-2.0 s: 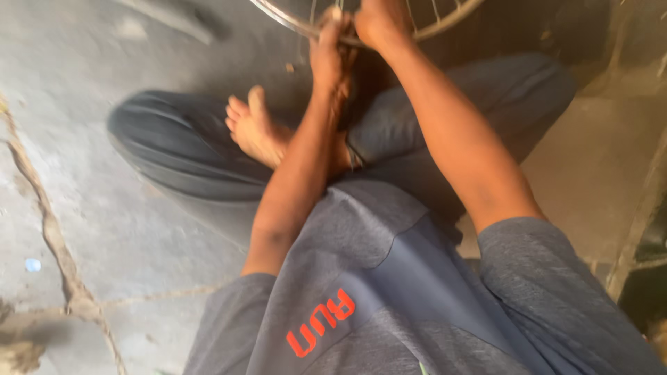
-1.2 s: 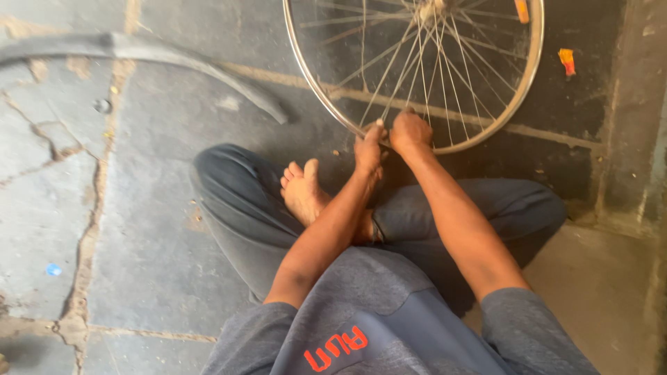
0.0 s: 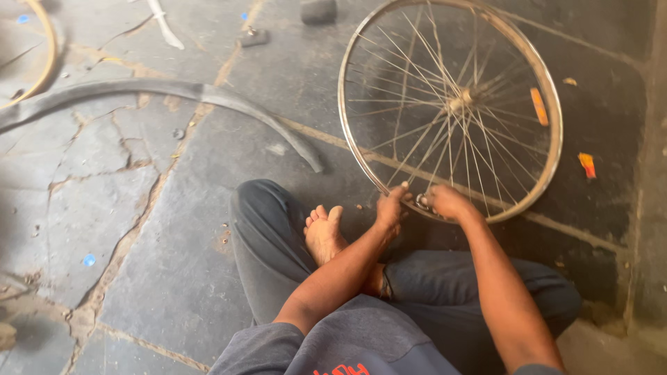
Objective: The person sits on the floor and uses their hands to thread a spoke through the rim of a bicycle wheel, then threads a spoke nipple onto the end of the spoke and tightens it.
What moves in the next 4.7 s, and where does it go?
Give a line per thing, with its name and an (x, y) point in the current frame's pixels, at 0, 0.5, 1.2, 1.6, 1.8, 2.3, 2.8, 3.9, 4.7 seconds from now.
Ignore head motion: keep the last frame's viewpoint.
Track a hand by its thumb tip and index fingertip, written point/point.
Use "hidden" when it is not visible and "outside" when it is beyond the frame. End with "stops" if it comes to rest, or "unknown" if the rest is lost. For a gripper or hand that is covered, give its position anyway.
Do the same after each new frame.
spoked bicycle wheel: (453, 106) (450, 104) (452, 103) (456, 104) (456, 103) (457, 104) (456, 106) (454, 99) (427, 113)
left hand: (404, 185)/(403, 186) (401, 184)/(399, 189) (403, 185)/(402, 189) (402, 182)/(404, 187) (401, 184)/(404, 188) (399, 183)/(401, 186) (401, 184)/(399, 187) (389, 171)/(391, 174) (389, 177)/(392, 183)
right hand: (423, 200)/(430, 205) (431, 194)/(423, 190) (427, 189)/(423, 193) (426, 189)/(427, 195) (417, 189)/(422, 195) (411, 191)/(428, 188) (412, 195)/(435, 185) (404, 188)/(419, 180) (395, 180)/(400, 185)

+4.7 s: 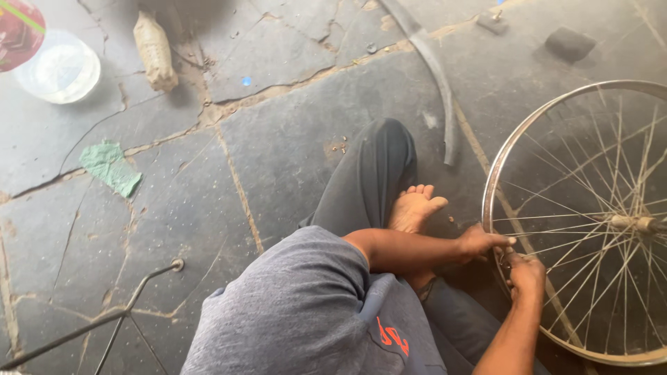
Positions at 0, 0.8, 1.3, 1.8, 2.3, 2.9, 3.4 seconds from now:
spoked bicycle wheel: (610, 222) (649, 215) (659, 226) (656, 235) (649, 234) (634, 238) (633, 231)
left hand: (510, 240)/(505, 248) (510, 243)/(509, 247) (515, 241)/(501, 228) (508, 235)/(501, 230) (506, 229)/(497, 222) (506, 225)/(490, 225) (513, 235)/(493, 224)
right hand: (509, 248)/(508, 256) (517, 244)/(511, 243) (533, 254)/(534, 240) (527, 250)/(523, 234) (523, 245)/(522, 237) (506, 244)/(507, 245) (508, 246)/(503, 240)

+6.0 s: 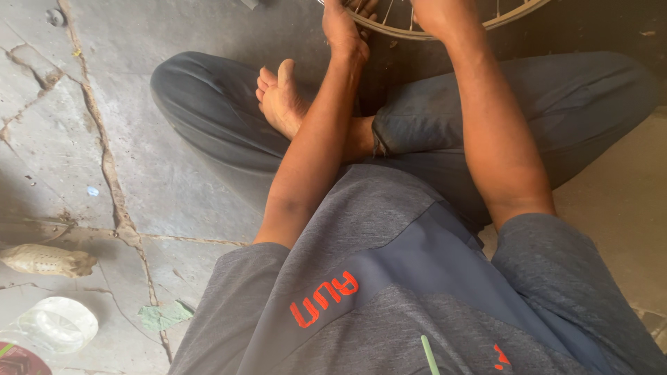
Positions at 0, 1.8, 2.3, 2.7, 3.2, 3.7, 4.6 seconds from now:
spoked bicycle wheel: (406, 12) (403, 18) (418, 17) (398, 12) outside outside outside
round metal spoke wrench: hidden hidden (431, 19) (423, 10) outside outside outside
left hand: outside (388, 4)/(392, 13) outside/(388, 5) outside outside outside outside

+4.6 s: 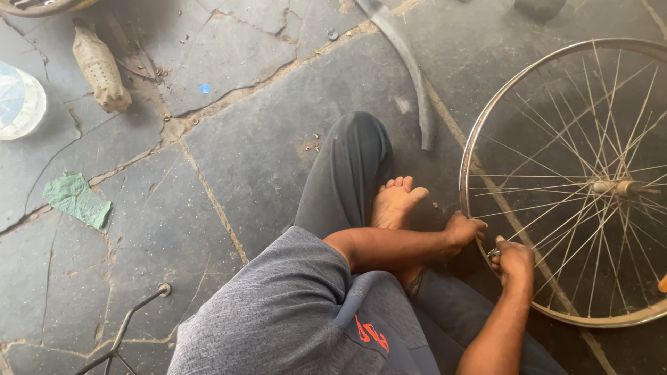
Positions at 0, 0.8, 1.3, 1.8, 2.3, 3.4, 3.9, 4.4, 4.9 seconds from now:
spoked bicycle wheel: (599, 185) (598, 185) (606, 175) (554, 232) (542, 231) stops
round metal spoke wrench: (494, 255) (500, 248) (503, 243) (487, 248) (487, 248) hidden (478, 250) (477, 246) hidden
left hand: (485, 223)/(480, 226) (485, 220)/(480, 223) (500, 216)/(488, 215) (490, 222)/(484, 227) (480, 212)/(474, 215) (479, 211)/(471, 213) (477, 209)/(469, 211) stops
right hand: (499, 237)/(495, 244) (486, 237)/(496, 248) (511, 232)/(518, 227) (489, 240)/(507, 246) (496, 249)/(502, 237) (480, 240)/(506, 243) (481, 243)/(490, 236) (487, 243)/(493, 237) (478, 238)/(498, 240)

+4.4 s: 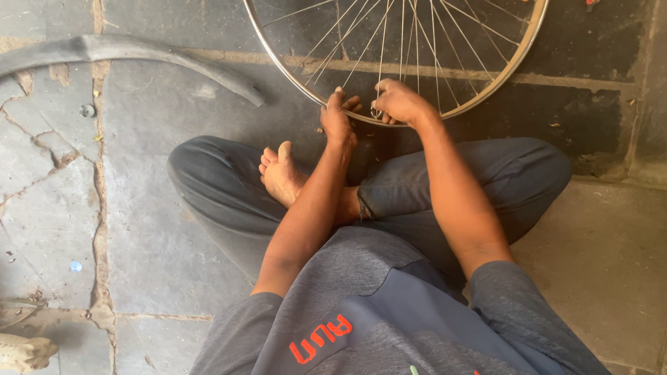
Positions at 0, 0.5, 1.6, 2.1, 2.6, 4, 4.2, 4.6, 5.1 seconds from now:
spoked bicycle wheel: (396, 42) (398, 41) (398, 45) (397, 32) (396, 24) outside outside outside outside
right hand: (376, 103)/(378, 89) (371, 102)/(385, 84) (372, 107)/(377, 93) (367, 101)/(376, 81) (375, 102)/(382, 86) (373, 101)/(382, 114) (373, 106)/(383, 119) (366, 113)/(378, 103) (360, 110)/(370, 88)

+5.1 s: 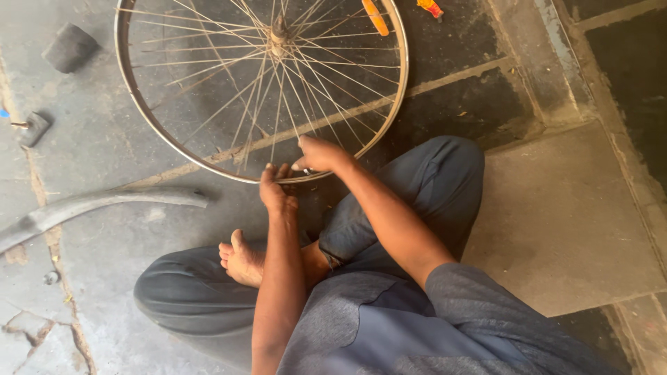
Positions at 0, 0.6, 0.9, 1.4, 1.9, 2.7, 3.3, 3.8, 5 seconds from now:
spoked bicycle wheel: (269, 52) (268, 66) (278, 88) (287, 108) (290, 116) (293, 117) (292, 117) (292, 116) (302, 151)
round metal spoke wrench: (306, 170) (306, 165) (307, 165) (309, 164) (310, 168) (309, 167) (308, 167) hidden (322, 136)
left hand: (268, 166)/(275, 163) (267, 165)/(275, 164) (270, 163)/(275, 163) (270, 162)/(274, 163) (270, 164)/(274, 166) (270, 163)/(274, 164) (267, 164)/(272, 165) (270, 164)/(273, 165) (242, 170)/(249, 165)
right hand: (293, 167)/(294, 144) (305, 163)/(300, 153) (298, 165)/(308, 148) (304, 156)/(302, 141) (301, 161)/(303, 149) (298, 163)/(305, 139) (303, 159)/(303, 144) (300, 164)/(309, 144) (325, 126)/(329, 129)

